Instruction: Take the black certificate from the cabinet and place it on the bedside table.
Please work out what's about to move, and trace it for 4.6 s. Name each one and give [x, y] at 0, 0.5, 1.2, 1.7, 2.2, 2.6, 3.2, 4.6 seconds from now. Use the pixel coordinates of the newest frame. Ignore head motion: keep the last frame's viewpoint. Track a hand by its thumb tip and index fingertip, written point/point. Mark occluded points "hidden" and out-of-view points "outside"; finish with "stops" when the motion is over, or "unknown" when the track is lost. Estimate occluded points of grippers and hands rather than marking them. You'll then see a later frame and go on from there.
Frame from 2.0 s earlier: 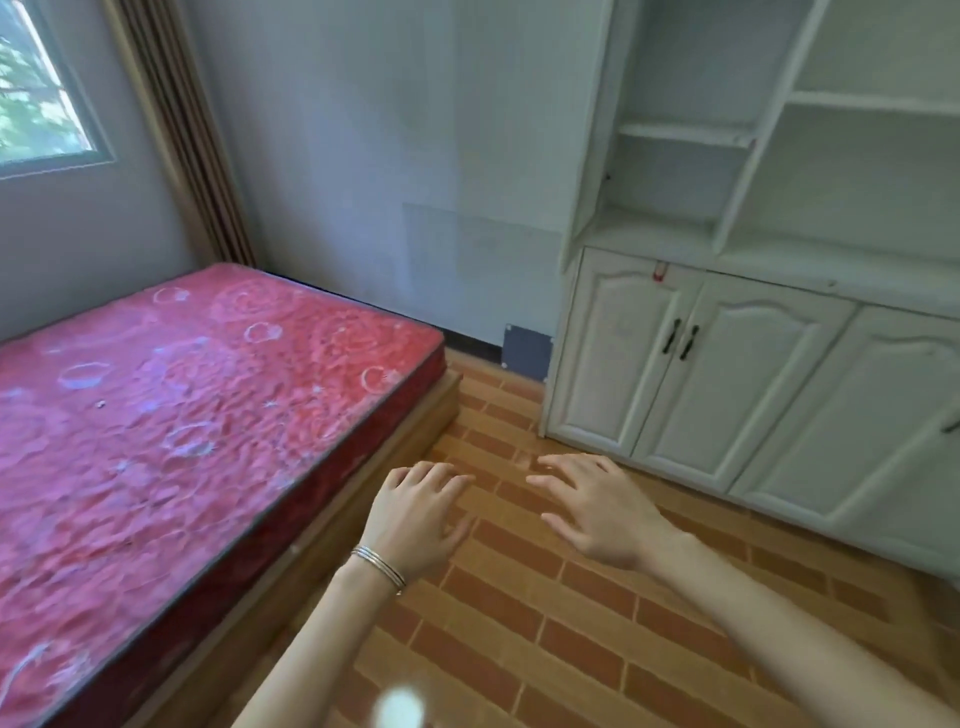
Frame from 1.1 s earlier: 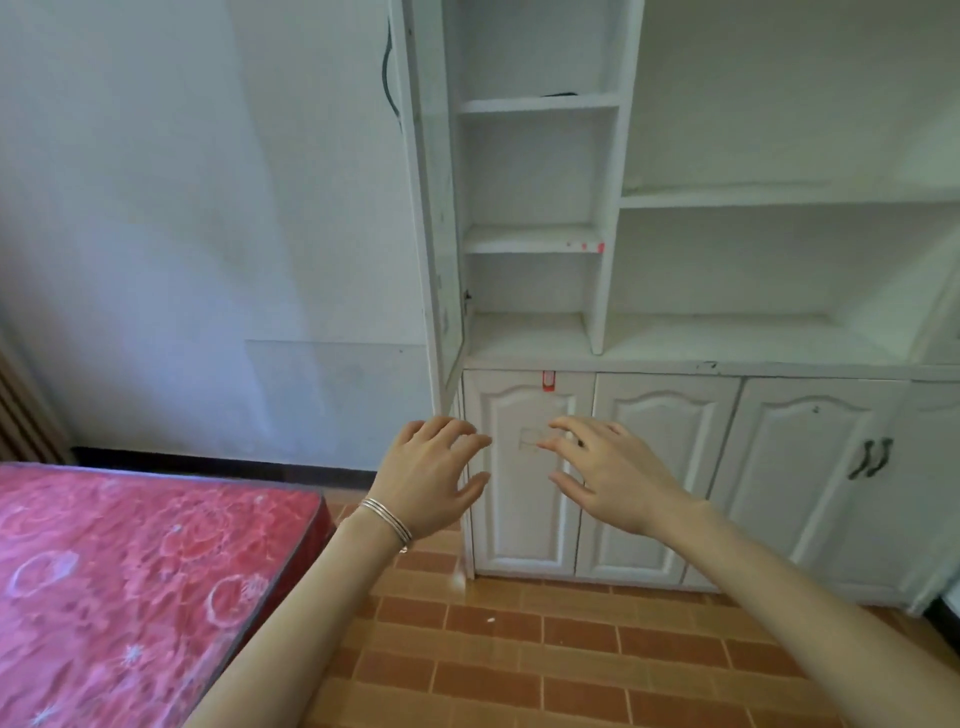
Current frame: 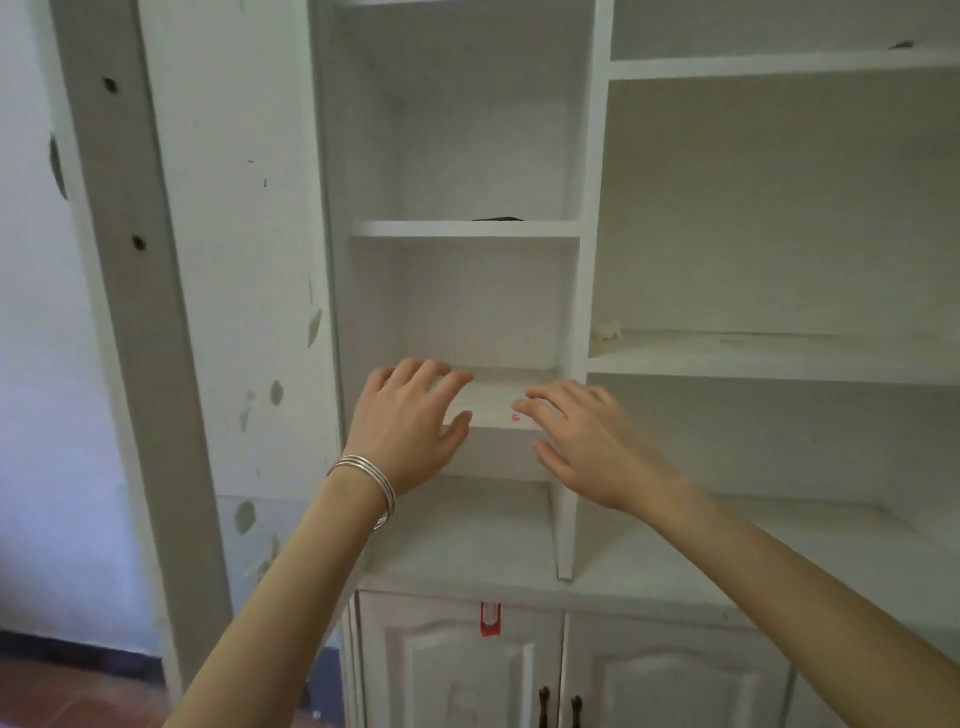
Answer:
black certificate booklet: [498, 219] [498, 219] [496, 219] [515, 211] [505, 403] [506, 641] hidden hidden
left hand: [466, 413]/[459, 386] [464, 292]/[460, 274] [457, 270]/[454, 258] [437, 279]/[432, 264] [464, 429]/[450, 396] [473, 666]/[455, 666] unknown
right hand: [538, 439]/[526, 415] [511, 289]/[509, 266] [502, 217]/[497, 209] [526, 196]/[517, 189] [514, 388]/[501, 383] [507, 618]/[484, 615] unknown

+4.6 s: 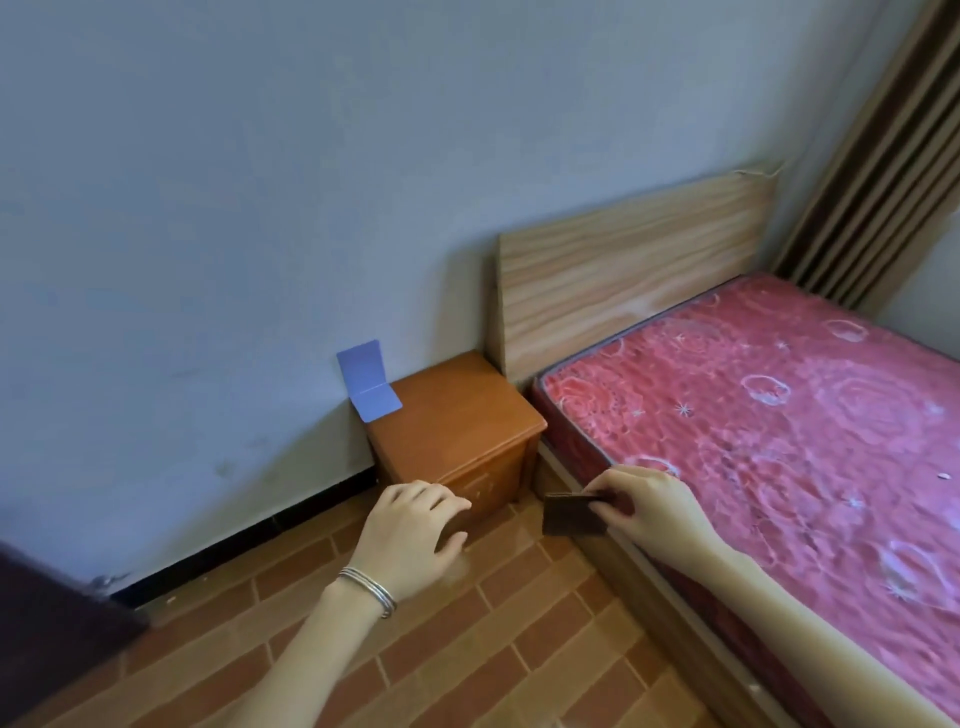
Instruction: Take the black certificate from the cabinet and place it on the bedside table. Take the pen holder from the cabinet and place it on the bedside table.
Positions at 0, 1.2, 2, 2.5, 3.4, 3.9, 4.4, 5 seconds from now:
black certificate booklet: [578, 513] [429, 351] [402, 384] [402, 381] [412, 350] [412, 350] hidden hidden
left hand: [464, 534]/[467, 519] [404, 390]/[386, 378] [398, 412]/[391, 399] [400, 415]/[392, 400] [415, 327]/[411, 315] [494, 253]/[507, 241] [582, 354]/[620, 352] outside
right hand: [599, 509]/[588, 499] [438, 354]/[434, 353] [419, 399]/[414, 396] [413, 401]/[408, 390] [450, 307]/[443, 289] [531, 283]/[545, 260] [611, 424]/[660, 422] outside

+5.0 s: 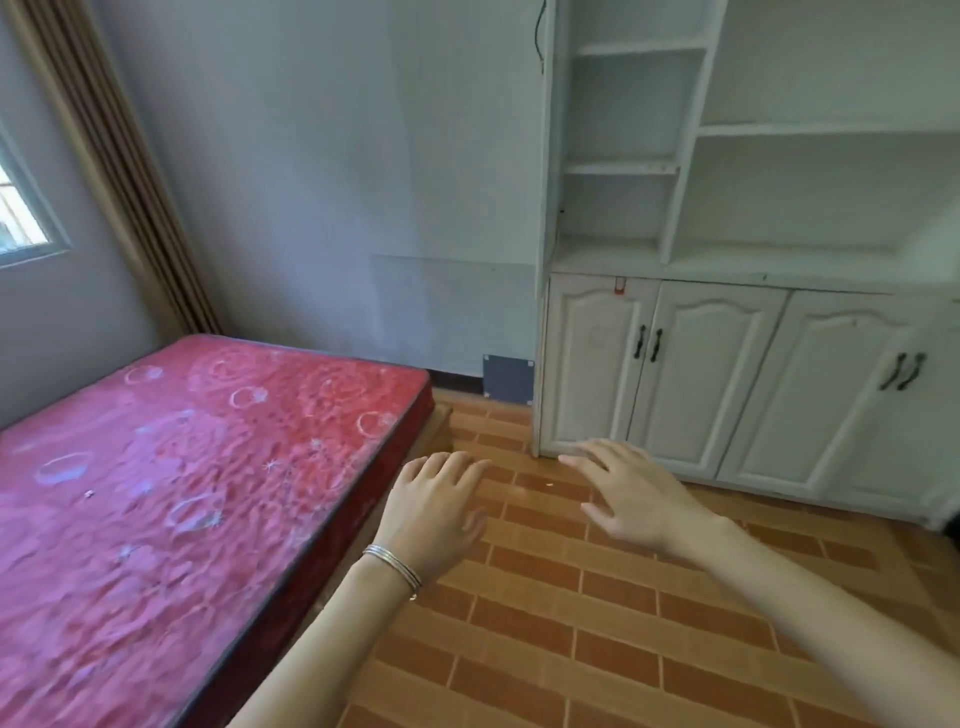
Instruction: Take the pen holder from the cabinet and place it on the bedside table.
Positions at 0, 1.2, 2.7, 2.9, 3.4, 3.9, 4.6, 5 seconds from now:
white glass cabinet door with yellow and red stickers: [549, 120] [549, 120] [587, 100] [595, 99] [627, 107] [642, 104] [628, 106] [632, 126]
left hand: [480, 515]/[486, 470] [513, 275]/[521, 244] [557, 241]/[559, 226] [577, 239]/[583, 224] [625, 251]/[643, 224] [651, 209]/[668, 177] [666, 198]/[670, 172] [683, 211]/[691, 192]
right hand: [575, 502]/[556, 449] [583, 261]/[580, 243] [592, 236]/[587, 223] [619, 238]/[614, 225] [679, 231]/[672, 216] [704, 219]/[696, 207] [694, 195]/[694, 190] [716, 216]/[718, 205]

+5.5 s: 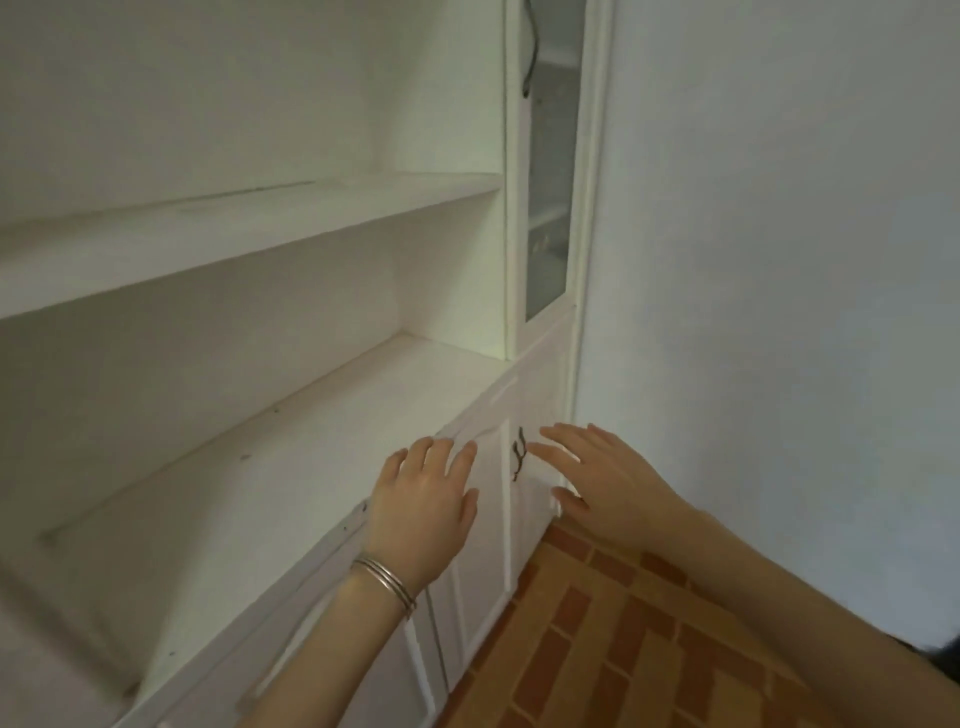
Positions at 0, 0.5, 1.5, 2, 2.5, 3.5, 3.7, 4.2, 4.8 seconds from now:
white glass cabinet door with a cluster of small stickers: [552, 143] [552, 143] [552, 143] [552, 143] [562, 52] [567, 48] [606, 50] [659, 56] [683, 96]
left hand: [463, 507]/[459, 459] [645, 394]/[634, 372] [518, 252]/[512, 233] [517, 148]/[511, 119] [513, 157]/[507, 124] [520, 159]/[506, 131] [562, 164]/[556, 133] [662, 142]/[644, 123] [705, 205]/[691, 183]
right hand: [556, 493]/[533, 446] [707, 397]/[688, 375] [554, 219]/[540, 197] [531, 113]/[522, 72] [529, 94]/[513, 63] [544, 82]/[529, 57] [616, 83]/[607, 62] [712, 72]/[706, 59] [739, 174]/[725, 162]

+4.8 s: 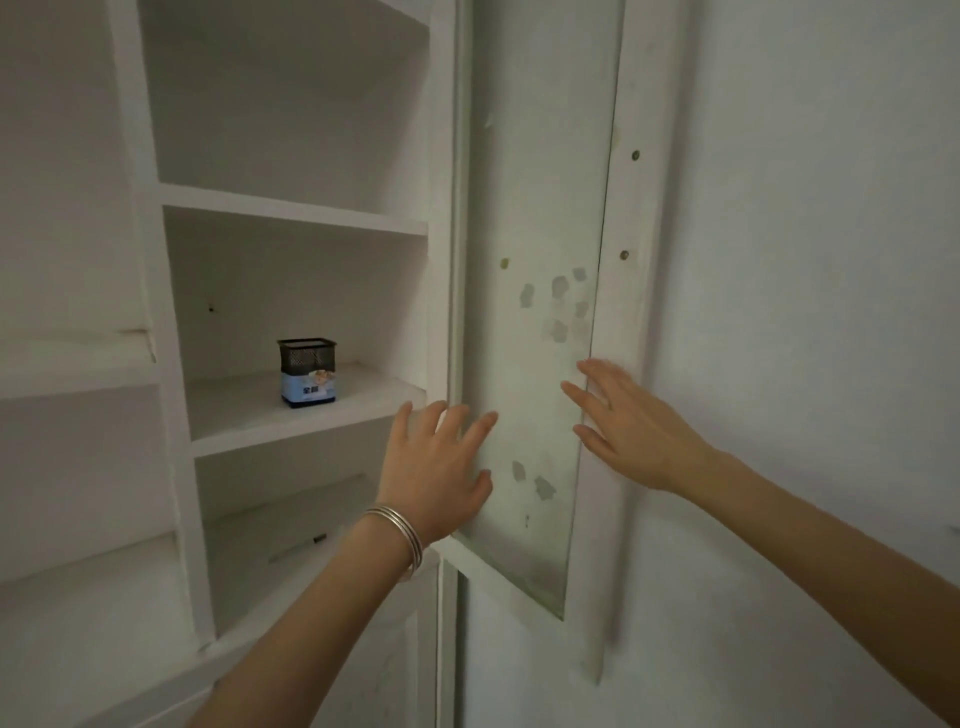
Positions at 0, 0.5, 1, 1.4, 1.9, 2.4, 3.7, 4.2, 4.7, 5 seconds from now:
white glass cabinet door with a cluster of small stickers: [547, 278] [532, 307] [532, 307] [532, 307] [532, 307] hidden hidden hidden hidden hidden
left hand: [486, 475]/[481, 424] [469, 515]/[462, 466] [322, 537]/[314, 522] [293, 422]/[284, 400] [289, 386]/[277, 378] [275, 399]/[254, 390] unknown
right hand: [577, 422]/[577, 391] [553, 466]/[528, 430] [404, 499]/[390, 485] [353, 399]/[348, 368] [325, 345]/[323, 338] [307, 350]/[303, 344] unknown

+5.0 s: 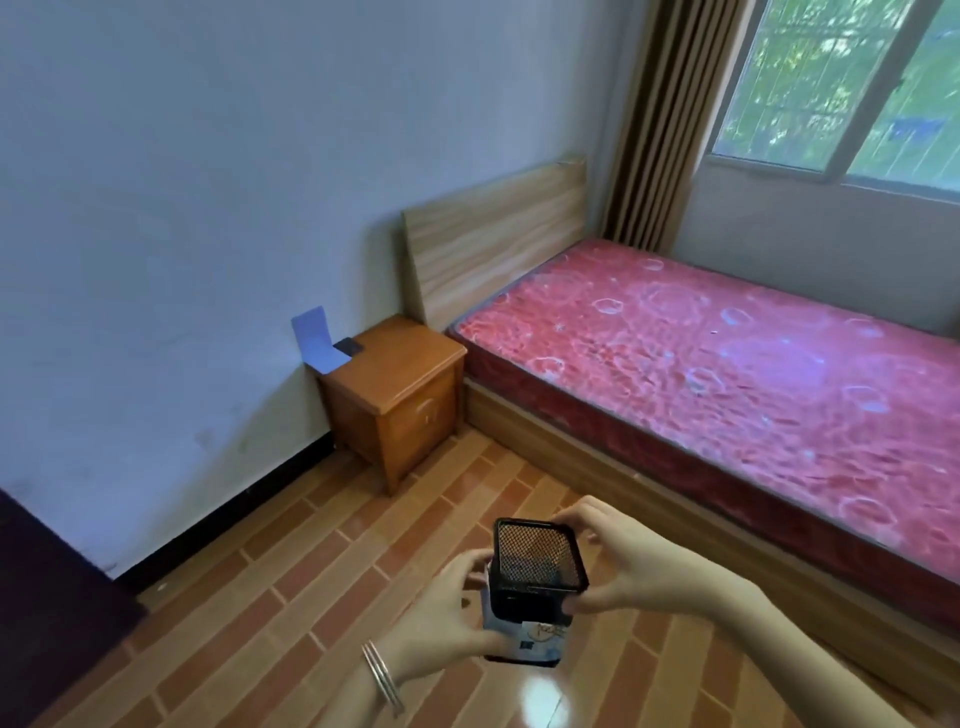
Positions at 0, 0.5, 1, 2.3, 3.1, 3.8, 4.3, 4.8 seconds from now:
black mesh pen holder with blue label: [533, 590] [468, 417] [488, 329] [383, 284] [366, 325] stops
left hand: [526, 639]/[510, 550] [467, 438]/[449, 398] [492, 341]/[469, 319] [380, 315]/[361, 304] [391, 370]/[374, 354] stops
right hand: [558, 603]/[543, 522] [485, 416]/[472, 373] [501, 322]/[486, 292] [395, 283]/[381, 271] [377, 324]/[362, 313] [368, 325]/[361, 314] [370, 320]/[367, 310] [380, 331]/[368, 329]

